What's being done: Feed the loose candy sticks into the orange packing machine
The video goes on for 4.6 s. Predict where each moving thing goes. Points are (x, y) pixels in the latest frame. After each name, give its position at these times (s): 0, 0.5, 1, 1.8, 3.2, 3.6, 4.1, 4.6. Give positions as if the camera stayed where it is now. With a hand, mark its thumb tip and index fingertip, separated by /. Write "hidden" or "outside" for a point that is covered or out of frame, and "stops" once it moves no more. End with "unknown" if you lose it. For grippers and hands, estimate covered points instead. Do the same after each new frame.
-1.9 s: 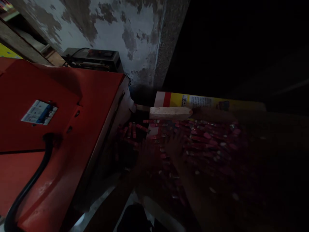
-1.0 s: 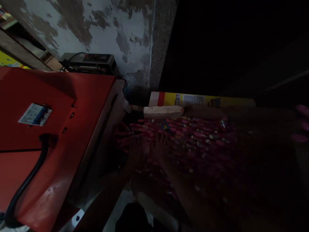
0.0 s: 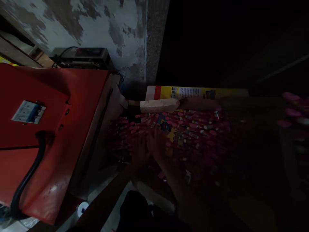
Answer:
pile of pink candy sticks: (174, 142) (177, 141) (177, 141) (177, 139) (185, 143) (179, 141) (171, 141) (174, 137)
left hand: (151, 149)/(145, 137) (137, 146)/(136, 136) (144, 152)/(147, 141) (145, 136)/(143, 126) (178, 178)/(185, 156) (149, 155)/(152, 143) (146, 136)/(144, 126) (147, 143)/(145, 133)
right hand: (149, 139)/(150, 129) (141, 144)/(141, 134) (160, 126)/(161, 120) (151, 128)/(153, 119) (199, 145)/(206, 136) (163, 136)/(171, 127) (149, 139)/(152, 129) (147, 124)/(148, 115)

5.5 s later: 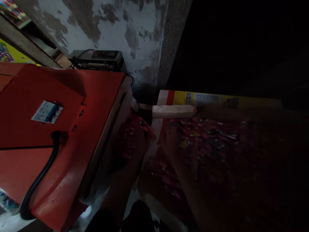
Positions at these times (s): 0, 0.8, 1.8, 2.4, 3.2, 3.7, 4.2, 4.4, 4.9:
pile of pink candy sticks: (191, 147) (199, 152) (198, 151) (196, 151) (188, 149) (187, 150) (176, 150) stops
left hand: (150, 136)/(143, 127) (146, 154)/(146, 143) (133, 179)/(137, 177) (137, 180)/(141, 176) (137, 179)/(142, 176) (140, 177)/(144, 172) (152, 161)/(150, 149) (151, 158)/(148, 148) (145, 134)/(146, 128)
right hand: (164, 136)/(169, 127) (154, 162)/(155, 149) unknown

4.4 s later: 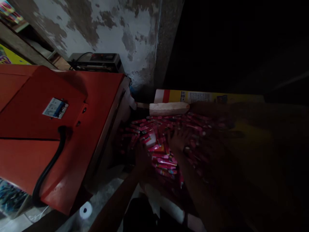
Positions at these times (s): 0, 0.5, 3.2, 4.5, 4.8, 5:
pile of pink candy sticks: (171, 145) (170, 144) (190, 147) (183, 146) (180, 147) (178, 146)
left hand: (149, 153)/(146, 144) (143, 131)/(144, 126) unknown
right hand: (169, 132)/(176, 126) (172, 131)/(175, 123) (167, 154)/(176, 144) (145, 138)/(149, 127) (145, 130)/(151, 122) (157, 128)/(164, 120)

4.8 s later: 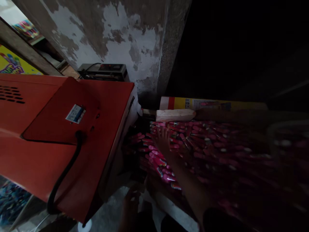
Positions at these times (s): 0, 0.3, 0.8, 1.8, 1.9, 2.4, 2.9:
pile of pink candy sticks: (188, 153) (186, 152) (188, 152) (196, 154) (198, 155) (198, 152) (203, 153)
left hand: (139, 190)/(139, 186) (139, 190)/(139, 187) (144, 190)/(142, 186) (143, 183)/(145, 181) (143, 181)/(144, 177) (141, 182)/(143, 177) (142, 185)/(144, 179)
right hand: (152, 136)/(158, 127) (164, 134)/(171, 126) (155, 137)/(162, 129) (150, 152)/(155, 138) (151, 165)/(151, 150) (150, 168)/(145, 159) (140, 164)/(135, 154)

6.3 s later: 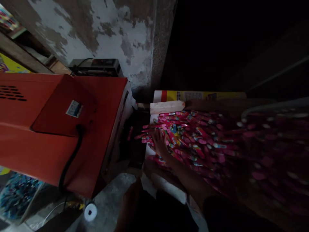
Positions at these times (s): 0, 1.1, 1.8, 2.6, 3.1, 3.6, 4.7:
pile of pink candy sticks: (196, 143) (193, 140) (193, 139) (193, 140) (193, 142) (201, 147) (194, 143)
left hand: (141, 188)/(142, 184) (135, 182)/(134, 177) (138, 178)/(139, 176) (132, 180)/(131, 176) (132, 182)/(134, 179) (146, 172)/(148, 171) (164, 145)/(165, 136)
right hand: (149, 143)/(152, 132) (164, 124)/(171, 118) (144, 140)/(144, 131) (153, 140)/(154, 131) (144, 133)/(148, 125) (193, 137)/(200, 133) (166, 157)/(170, 145)

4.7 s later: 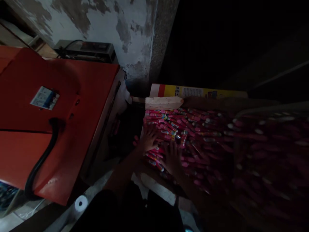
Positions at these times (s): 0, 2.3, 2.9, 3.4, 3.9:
pile of pink candy sticks: (188, 143) (197, 152) (188, 142) (190, 141) (195, 143)
left hand: (157, 144)/(159, 134) (137, 150)/(140, 153) (131, 168)/(132, 160) (137, 148)/(139, 139) unknown
right hand: (158, 156)/(163, 143) (169, 155)/(164, 147) (143, 149)/(144, 139) (146, 142)/(142, 133) (172, 140)/(182, 131)

